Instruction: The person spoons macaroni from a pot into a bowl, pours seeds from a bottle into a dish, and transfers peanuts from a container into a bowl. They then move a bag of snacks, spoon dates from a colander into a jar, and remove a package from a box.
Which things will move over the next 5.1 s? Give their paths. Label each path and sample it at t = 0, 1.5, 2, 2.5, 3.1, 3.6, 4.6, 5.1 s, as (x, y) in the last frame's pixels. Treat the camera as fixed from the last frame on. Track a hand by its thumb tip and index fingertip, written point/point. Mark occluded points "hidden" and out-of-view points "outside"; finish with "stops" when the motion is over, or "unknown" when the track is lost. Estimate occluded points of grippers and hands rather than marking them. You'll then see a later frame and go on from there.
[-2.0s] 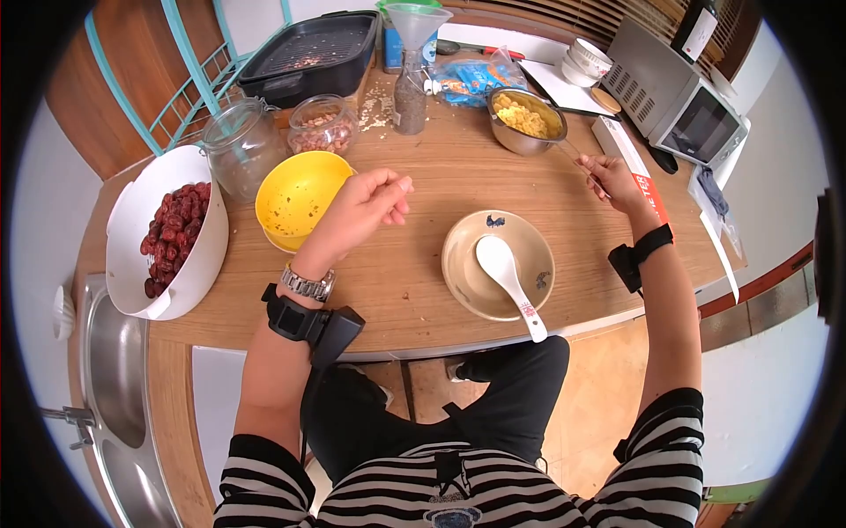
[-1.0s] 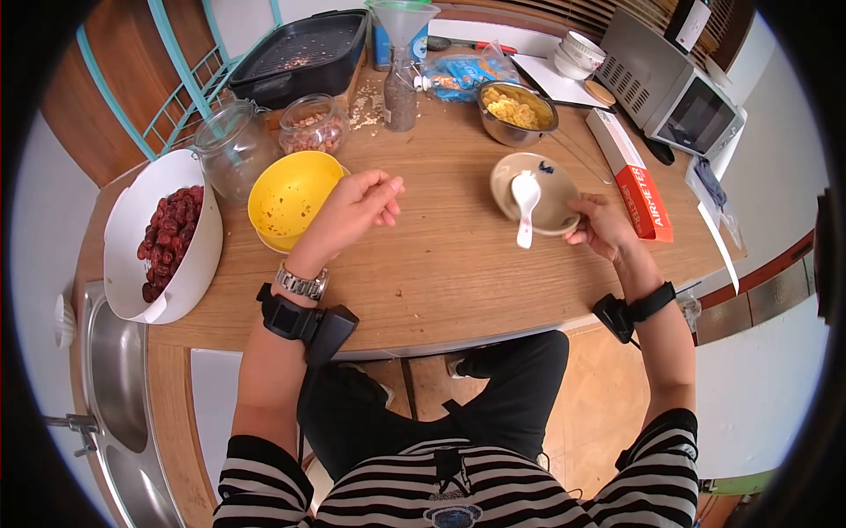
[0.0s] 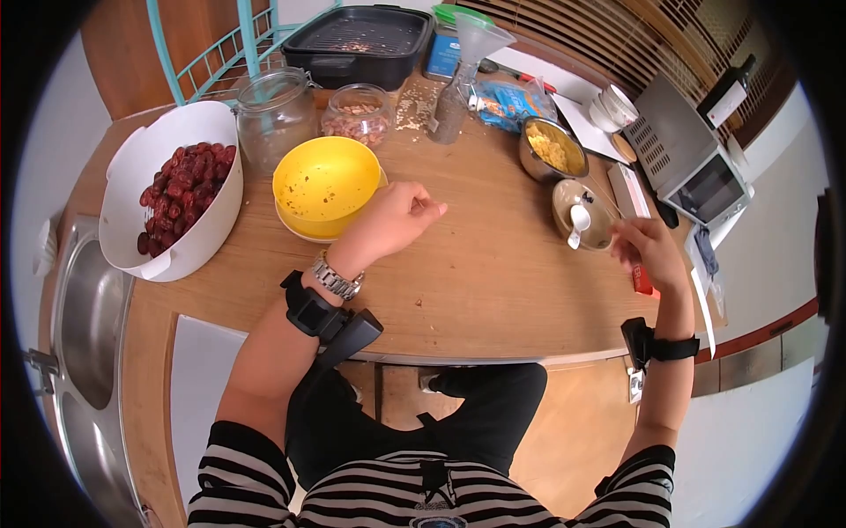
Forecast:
swing-top glass bottle: (451, 110) (471, 164) (481, 163) (481, 163) (481, 163) (481, 163) (480, 160) (491, 163)
translucent plastic funnel: (480, 40) (529, 82) (524, 84) (524, 84) (524, 84) (524, 84) (514, 79) (517, 81)
yellow plastic bowl: (326, 183) (326, 183) (325, 181) (314, 164) (305, 189) (285, 187) (297, 193) (297, 193)
shallow white dish: (315, 234) (315, 234) (315, 234) (343, 220) (467, 262) (454, 256) stops
left hand: (444, 209)/(427, 214) (444, 213)/(427, 212) (332, 224)/(319, 210) (303, 212)/(297, 212) (301, 227)/(296, 224) (367, 210)/(350, 187) (439, 177)/(435, 165) (477, 187)/(448, 141)
right hand: (620, 221)/(612, 237) (473, 133)/(491, 130) (418, 205)/(424, 209) (365, 212)/(354, 212) (510, 270)/(500, 263) (527, 182)/(531, 185) (477, 130)/(487, 119) (481, 129)/(491, 123)

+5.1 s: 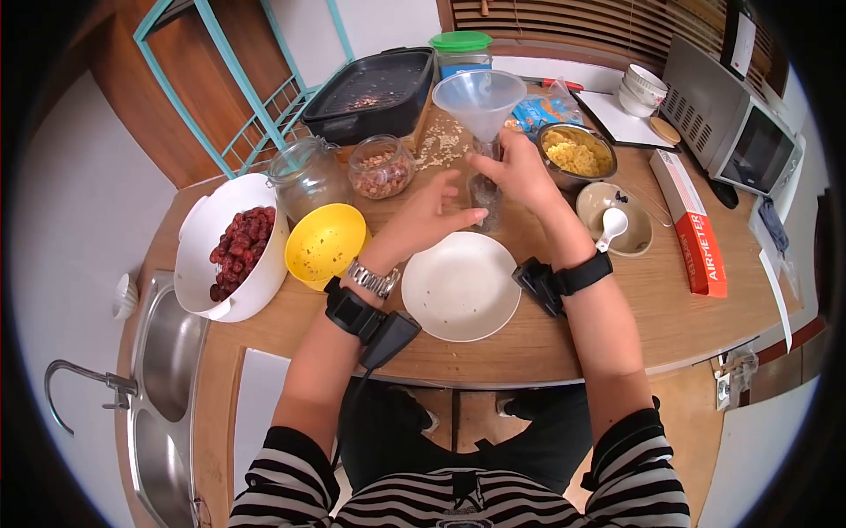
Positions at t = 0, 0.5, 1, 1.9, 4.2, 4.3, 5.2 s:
swing-top glass bottle: (485, 189) (492, 178) (473, 191) (397, 275) (424, 281) (425, 279) (428, 268)
translucent plastic funnel: (480, 102) (491, 73) (481, 66) (517, 129) (532, 156) (536, 157) (544, 155)
left hand: (479, 215)/(453, 174) (521, 209)/(497, 159) (504, 222)/(484, 174) (391, 317)/(380, 263) (391, 300)/(399, 265) (388, 295)/(399, 261) (374, 264)/(406, 233)
right hand: (470, 158)/(485, 147) (479, 141)/(490, 126) (485, 108)/(526, 63) (535, 89)/(550, 99) (526, 123)/(551, 135) (529, 126)/(553, 138) (537, 124)/(558, 135)

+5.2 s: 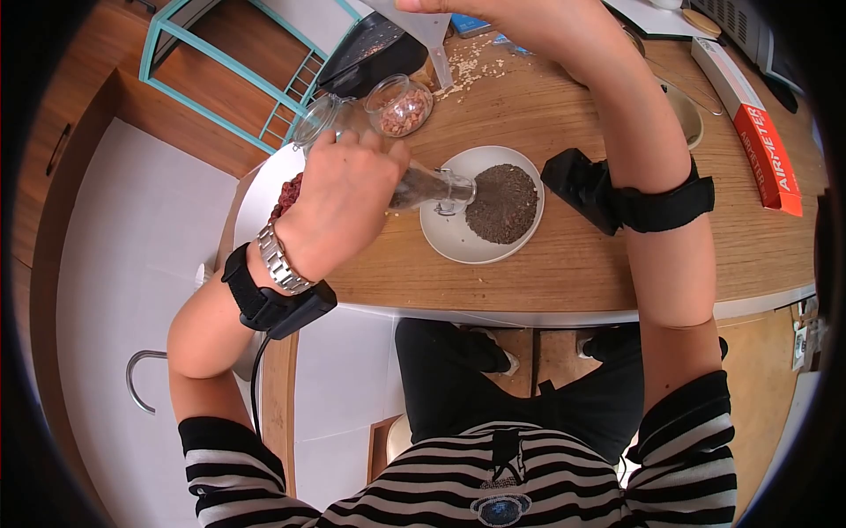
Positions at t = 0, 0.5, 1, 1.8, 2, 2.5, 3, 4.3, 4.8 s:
swing-top glass bottle: (418, 187) (417, 183) (417, 181) (385, 157) (381, 146) (399, 138) (415, 98) (436, 109) (436, 121)
translucent plastic funnel: (422, 21) (424, 20) (426, 19) outside outside (361, 13) (348, 17) (389, 41) (397, 40)
left hand: (364, 193)/(388, 157) (355, 182)/(388, 150) (356, 167)/(385, 146) (396, 209)/(395, 162) (403, 198)/(399, 143) (429, 175)/(419, 131) (448, 109)/(422, 84) (447, 113)/(443, 101) (435, 104)/(428, 81)
right hand: outside/(470, 1) outside outside outside outside (377, 30)/(391, 8) (395, 30)/outside (424, 95)/(440, 73) (482, 35)/(499, 28)

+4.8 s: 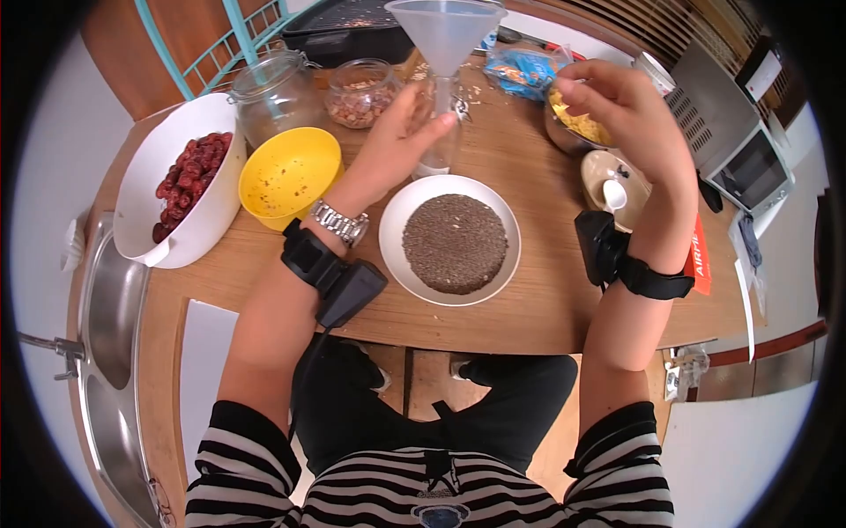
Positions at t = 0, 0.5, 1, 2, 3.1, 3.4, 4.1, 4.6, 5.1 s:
white soup spoon: (615, 197) (615, 197) (617, 195) (508, 185) (574, 120) (563, 6) (592, 6) (526, 213) (513, 216)
swing-top glass bottle: (436, 132) (432, 133) (424, 132) (424, 135) (432, 130) (432, 130) (427, 128) (424, 127) (418, 143)
left hand: (453, 117)/(441, 86) (448, 114)/(436, 90) (447, 118)/(432, 77) (447, 113)/(436, 86) (451, 116)/(439, 88) (446, 118)/(436, 86) (447, 113)/(436, 81) (451, 115)/(429, 72) (458, 83)/(460, 67)
right hand: (563, 87)/(564, 83) (597, 213)/(612, 186) (605, 205)/(607, 198) (529, 168)/(519, 164) (632, 75)/(607, 79) outside (692, 19)/(659, 1) (558, 215)/(552, 212) (550, 230)/(545, 219)

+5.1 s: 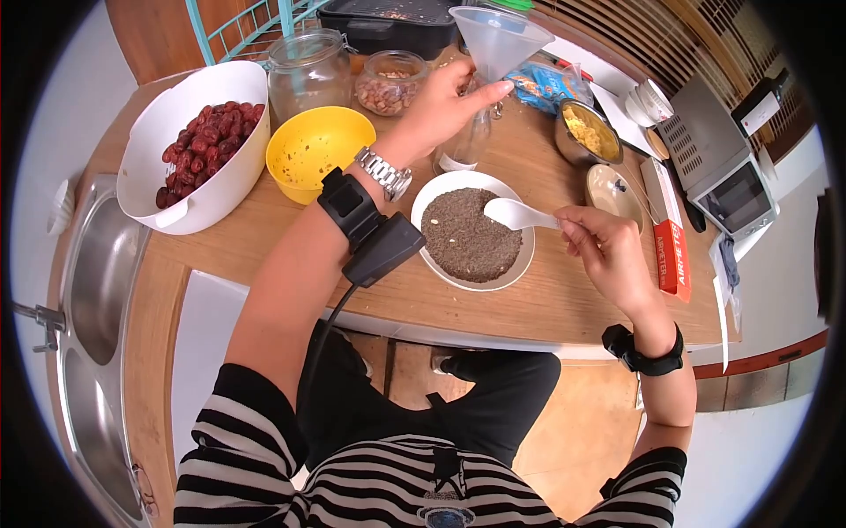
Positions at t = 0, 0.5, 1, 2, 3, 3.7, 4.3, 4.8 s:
white soup spoon: (522, 215) (518, 226) (610, 101) (533, 201) (558, 189) (571, 9) (531, 219) (509, 253)
left hand: (504, 90)/(503, 76) (494, 82)/(495, 75) (496, 84)/(493, 73) (491, 81)/(491, 71) (491, 84)/(489, 72) (493, 82)/(489, 76) (493, 83)/(491, 71) (494, 83)/(488, 59)
right hand: (568, 227)/(564, 218) (577, 221)/(562, 223) (689, 123)/(663, 110) (592, 222)/(582, 212) (640, 191)/(615, 187) (643, 54)/(630, 31) (584, 240)/(578, 229) (564, 249)/(549, 250)

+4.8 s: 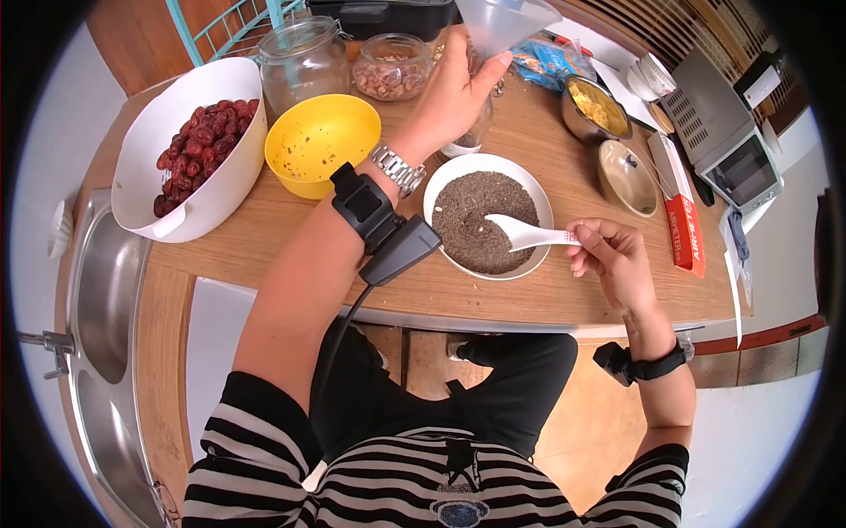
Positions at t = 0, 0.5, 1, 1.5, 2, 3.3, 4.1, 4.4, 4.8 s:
white soup spoon: (527, 235) (574, 189) (591, 1) (626, 53) (527, 178) (628, 22) (655, 110) (562, 198) (546, 200)
translucent plastic funnel: (502, 21) (498, 15) (498, 15) (493, 12) (501, 20) (524, 23) stops
left hand: (502, 59)/(493, 35) (507, 62)/(493, 47) (501, 60)/(495, 44) (502, 58)/(491, 43) (518, 56)/(505, 58) (535, 63)/(527, 66) (556, 51)/(555, 53) (558, 59)/(554, 63) (549, 63)/(550, 72)
right hand: (584, 229)/(568, 230) (647, 192)/(625, 190) (684, 31)/(654, 17) (712, 117)/(693, 92) (581, 200)/(572, 191) (730, 67)/(702, 49) (725, 178)/(712, 152) (617, 223)/(609, 211) (594, 231)/(588, 216)

